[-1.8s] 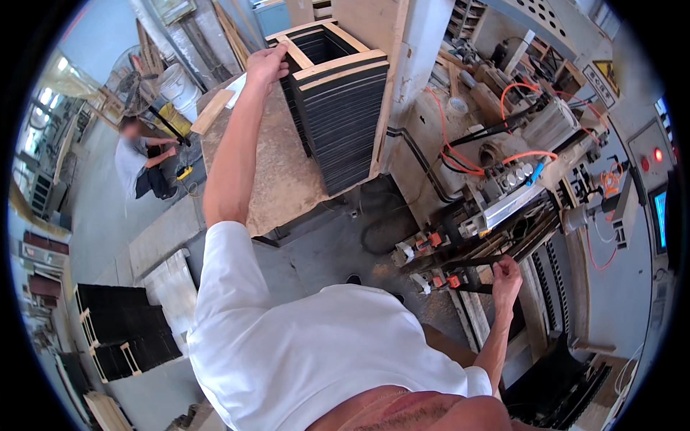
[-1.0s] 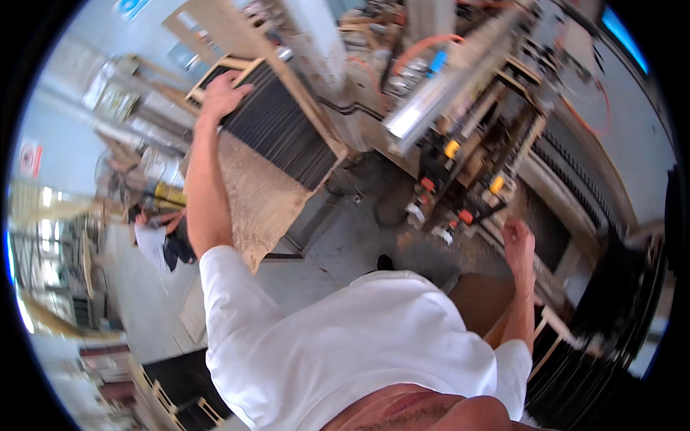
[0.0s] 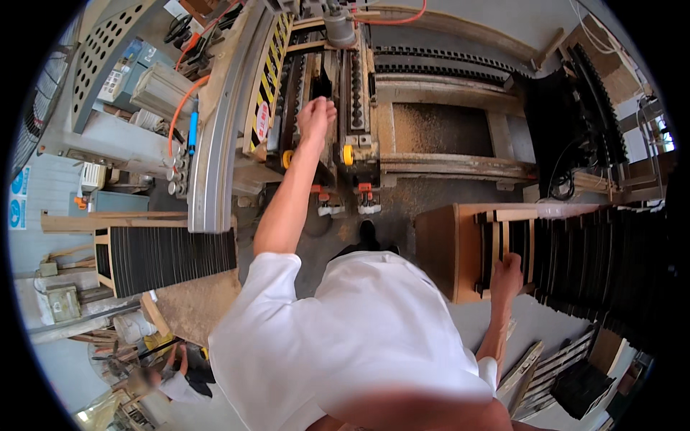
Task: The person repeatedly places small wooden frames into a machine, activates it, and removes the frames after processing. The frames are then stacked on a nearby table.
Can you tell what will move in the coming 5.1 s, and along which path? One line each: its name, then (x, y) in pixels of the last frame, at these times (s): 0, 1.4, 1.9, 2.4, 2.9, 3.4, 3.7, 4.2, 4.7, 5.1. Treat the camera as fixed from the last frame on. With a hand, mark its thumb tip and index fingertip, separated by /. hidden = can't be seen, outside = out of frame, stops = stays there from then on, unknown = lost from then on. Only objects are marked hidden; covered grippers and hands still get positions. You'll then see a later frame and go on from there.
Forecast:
small wooden frame with black edges: (321, 81) (310, 95) (306, 192) (278, 240) (291, 224) (302, 223) (301, 233) (224, 282) (97, 305) (101, 263)
small wooden frame with black edges: (511, 252) (312, 72) (310, 59) (310, 33) (312, 33) (308, 34) (311, 36) (307, 36) (278, 54) (327, 188)
left hand: (323, 98)/(326, 98) (317, 111)/(320, 107) (298, 222)/(299, 210) (274, 260)/(276, 253) (287, 245)/(289, 241) (299, 241)/(301, 236) (298, 242)/(298, 238) (233, 296)/(229, 289) (103, 323)/(103, 314) (100, 278)/(108, 275)
right hand: (499, 263)/(508, 258) (333, 96)/(323, 88) (322, 70)/(315, 65) (322, 45)/(316, 43) (317, 45)/(315, 44) (317, 44)/(313, 43) (322, 42)/(318, 38) (316, 43)/(311, 39) (295, 63)/(297, 56) (342, 148)/(341, 139)

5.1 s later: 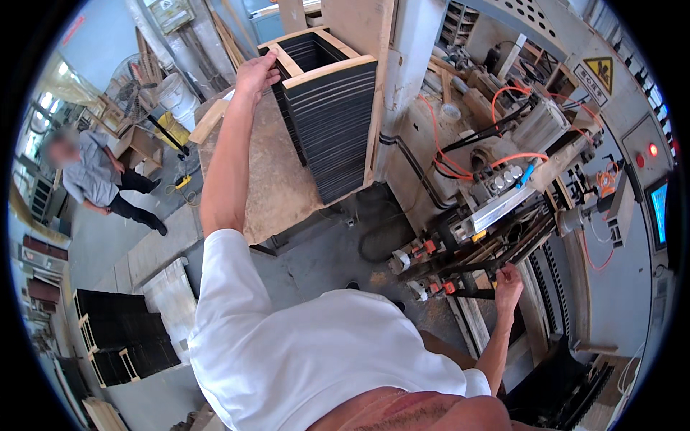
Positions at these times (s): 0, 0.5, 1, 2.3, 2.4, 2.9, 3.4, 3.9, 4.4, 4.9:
small wooden frame with black edges: (477, 280) (487, 305) (434, 285) (545, 190) (545, 193) (519, 224) (507, 242) (466, 272) (411, 264) (413, 262)
small wooden frame with black edges: hidden (482, 418) (474, 422) (533, 353) (542, 341) (559, 239) (555, 231) (549, 212) (557, 193) (558, 192)
left hand: (273, 51)/(276, 60) (339, 207)/(346, 211) (417, 293)/(414, 294) (541, 189)/(535, 194) (539, 190)/(534, 193) (513, 234)/(515, 235) (500, 241)/(503, 239) (450, 266)/(453, 261) (389, 260)/(392, 257) (390, 264)/(393, 261)
right hand: (501, 271)/(505, 266) (492, 324)/(498, 321) (457, 411)/(461, 416) (505, 374)/(514, 370) (513, 364)/(523, 358) (533, 258)/(537, 248) (529, 231)/(535, 220) (537, 217)/(539, 202) (545, 201)/(545, 191) (547, 194)/(548, 186)

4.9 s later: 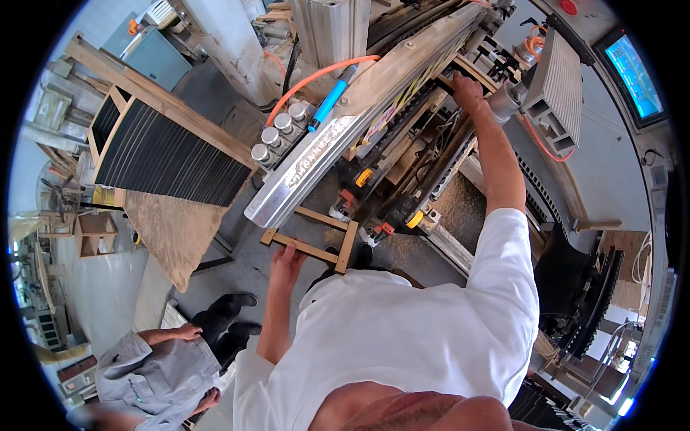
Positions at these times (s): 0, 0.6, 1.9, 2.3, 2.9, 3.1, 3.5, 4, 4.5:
small wooden frame with black edges: (310, 234) (319, 241) (296, 253) (185, 257) (110, 116) (102, 125) (92, 137) (102, 126) (102, 126)
small wooden frame with black edges: (466, 81) (462, 77) (470, 78) (471, 82) (384, 217) (377, 231) (384, 230) (399, 277) (378, 243)
left hand: (290, 244)/(295, 238) (300, 246)/(305, 241) (288, 256)/(289, 251) (174, 272)/(174, 257) (87, 135)/(96, 135) (83, 146)/(94, 142) (107, 157)/(100, 154) (99, 189)/(101, 188) (365, 261)/(369, 257)
right hand: (459, 87)/(457, 78) (453, 87)/(450, 80) (461, 89)/(458, 79) (464, 91)/(465, 76) (409, 185)/(412, 175) (393, 242)/(396, 235) (386, 254)/(389, 247) (418, 296)/(424, 287) (431, 366)/(443, 367)

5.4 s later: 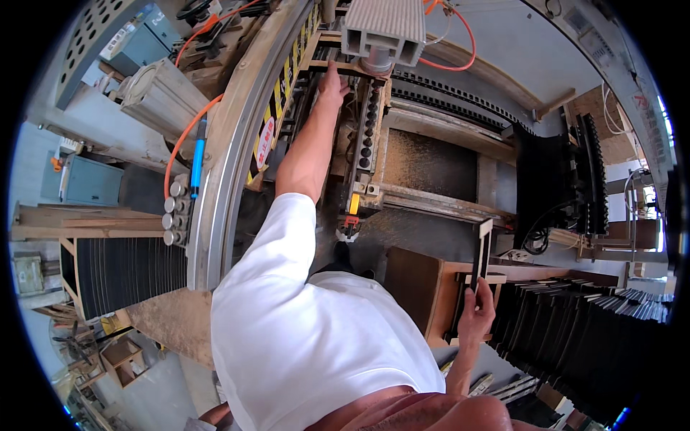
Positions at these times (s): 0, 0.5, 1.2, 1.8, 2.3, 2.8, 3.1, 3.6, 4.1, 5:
small wooden frame with black edges: (345, 56) (341, 95) (334, 148) (299, 255) (280, 270) (290, 258) (292, 252) (289, 261) (301, 265) (291, 268)
small wooden frame with black edges: (481, 256) (418, 153) (336, 115) (331, 85) (342, 48) (339, 49) (332, 54) (337, 51) (342, 48) hidden
left hand: (333, 64)/(337, 74) (331, 107)/(333, 108) (318, 154)/(322, 149) (286, 280)/(291, 270) (268, 285)/(270, 278) (282, 272)/(284, 267) (281, 268)/(285, 263) (278, 277)/(280, 273) (293, 275)/(295, 273) (283, 277)/(283, 275)
right hand: (471, 290)/(481, 279) (431, 195)/(429, 180) (345, 135)/(342, 123) (341, 101)/(335, 95) (343, 63)/(338, 61) (340, 63)/(338, 61) (342, 63)/(336, 62) (333, 61)/(329, 61) (347, 62)/(344, 62) (321, 66)/(319, 61)

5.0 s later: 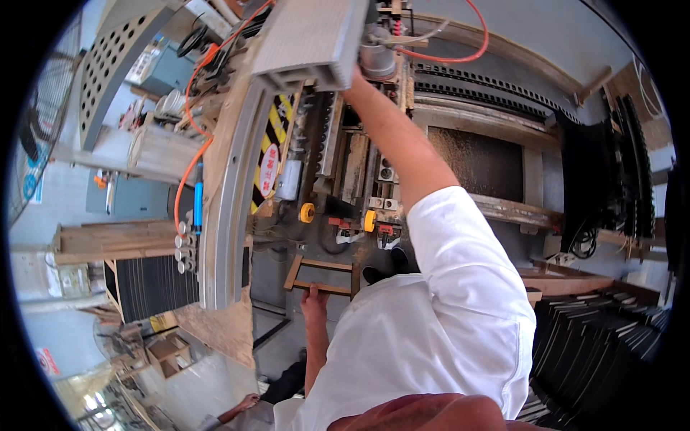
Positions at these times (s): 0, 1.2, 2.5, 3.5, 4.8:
small wooden frame with black edges: (322, 277) (322, 286) (323, 285) (218, 336) (106, 285)
small wooden frame with black edges: hidden (360, 61) (359, 54) hidden (362, 242)
left hand: (313, 286)/(314, 283) (316, 292)/(319, 291) (320, 285)/(324, 284) (229, 350)/(224, 339) (117, 286)/(107, 280)
right hand: (336, 74)/(335, 69) (418, 78)/(414, 61) (354, 62)/(350, 58) (358, 56)/(351, 46) (374, 270)/(375, 263)

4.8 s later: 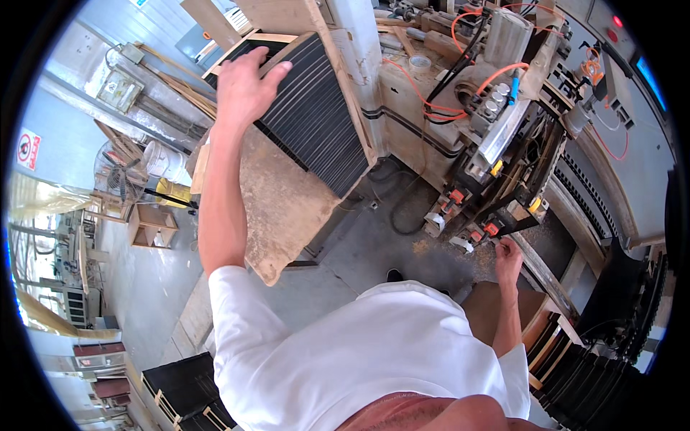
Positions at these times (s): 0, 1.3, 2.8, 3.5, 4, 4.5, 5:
small wooden frame with black edges: (505, 219) (533, 235) (532, 138) (518, 175) (470, 216) (431, 221) (448, 217)
small wooden frame with black edges: (548, 350) (553, 354) (584, 156) (553, 122) (551, 112) (550, 95) (553, 94)
left hand: (279, 63)/(259, 51) (528, 236)/(526, 234) (532, 155)/(531, 152) (505, 185)/(506, 179) (453, 225)/(457, 221) (424, 230)/(425, 227) (439, 226)/(439, 224)
right hand: (500, 246)/(502, 242) (528, 349)/(535, 347) (570, 189)/(571, 180) (542, 141)/(543, 133) (544, 126)/(542, 118) (546, 106)/(542, 103) (539, 104)/(537, 103)

